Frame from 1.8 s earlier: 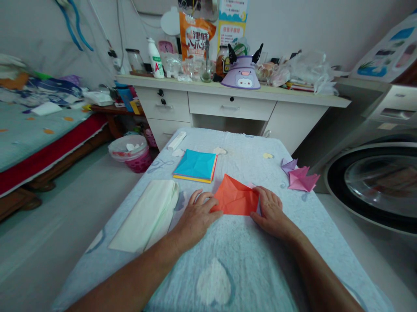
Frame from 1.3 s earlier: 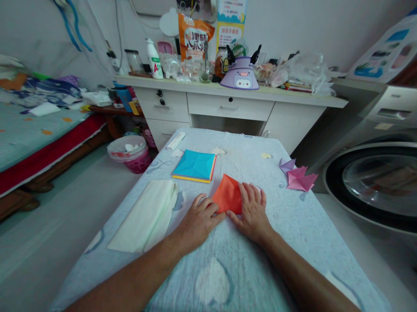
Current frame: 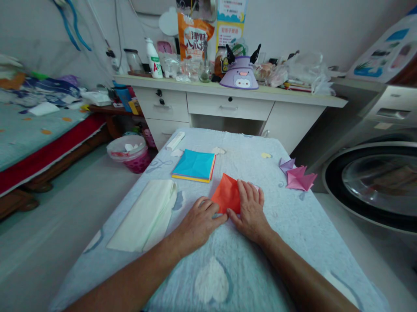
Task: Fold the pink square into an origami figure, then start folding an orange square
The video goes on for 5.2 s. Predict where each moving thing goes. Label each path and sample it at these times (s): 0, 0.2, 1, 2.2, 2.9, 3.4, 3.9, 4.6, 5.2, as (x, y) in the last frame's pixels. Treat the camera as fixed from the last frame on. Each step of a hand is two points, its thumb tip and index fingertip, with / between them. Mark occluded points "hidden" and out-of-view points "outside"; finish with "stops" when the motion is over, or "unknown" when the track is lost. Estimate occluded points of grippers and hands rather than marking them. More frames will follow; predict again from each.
left hand: (219, 222)/(227, 217) (219, 223)/(227, 217) (219, 221)/(226, 217) (217, 222)/(229, 215) (225, 231)/(230, 220) (231, 239)/(234, 218) (231, 239)/(236, 218) (232, 238)/(232, 220) (230, 238)/(228, 221)
right hand: (229, 208)/(238, 182) (228, 207)/(237, 182) (231, 209)/(240, 182) (242, 208)/(251, 183) (245, 208)/(252, 203) (248, 207)/(250, 212) (248, 205)/(250, 211) (247, 206)/(244, 206) (247, 211)/(240, 212)

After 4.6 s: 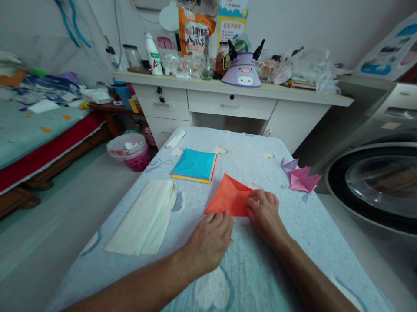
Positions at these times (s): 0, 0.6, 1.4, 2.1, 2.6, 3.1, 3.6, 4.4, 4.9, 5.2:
orange paper square: (232, 198) (231, 199) (232, 199) (231, 199) (232, 199) (233, 199) (236, 198) (245, 210) (247, 201) (242, 197)
left hand: (233, 240)/(233, 221) (230, 240)/(229, 222) (220, 239)/(218, 221) (220, 231)/(224, 216) (222, 231)/(228, 217) (229, 218)/(230, 221) (234, 215)/(237, 197) (231, 217)/(236, 223) (228, 216)/(233, 217) (222, 209)/(229, 213)
right hand: (249, 208)/(245, 207) (248, 213)/(241, 213) (236, 211)/(240, 210) (240, 209)/(249, 192) (250, 209)/(257, 187) (258, 206)/(261, 186) (257, 203)/(252, 201) (260, 202)/(256, 201) (260, 195)/(255, 193) (259, 196)/(255, 191)

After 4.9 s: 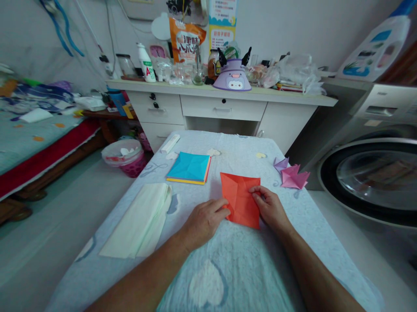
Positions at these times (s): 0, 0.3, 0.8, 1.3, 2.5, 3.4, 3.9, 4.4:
orange paper square: (240, 200) (236, 197) (231, 194) stops
left hand: (223, 215)/(228, 216) (217, 210)/(224, 213) (212, 209)/(218, 211) (212, 209)/(218, 211) (209, 208)/(211, 210) (210, 208)/(209, 211) (210, 212)/(209, 212) (215, 207)/(216, 210)
right hand: (253, 194)/(249, 192) (253, 195)/(249, 190) (236, 220)/(228, 200) (242, 214)/(228, 209) (240, 207)/(236, 211) (241, 200)/(243, 207) stops

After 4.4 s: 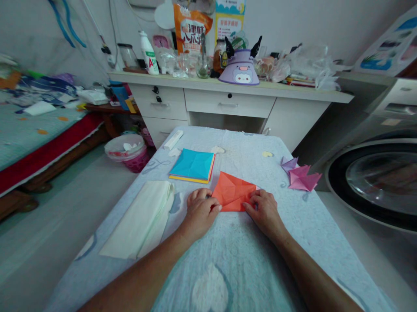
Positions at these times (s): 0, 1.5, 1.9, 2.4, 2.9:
left hand: (219, 207)/(219, 209) (217, 207)/(216, 208) (215, 207)/(215, 208) (215, 207)/(214, 209) (217, 210)/(229, 207)
right hand: (245, 203)/(249, 209) (246, 198)/(250, 205) (246, 199)/(250, 205) (246, 198)/(251, 205) (247, 200)/(241, 201)

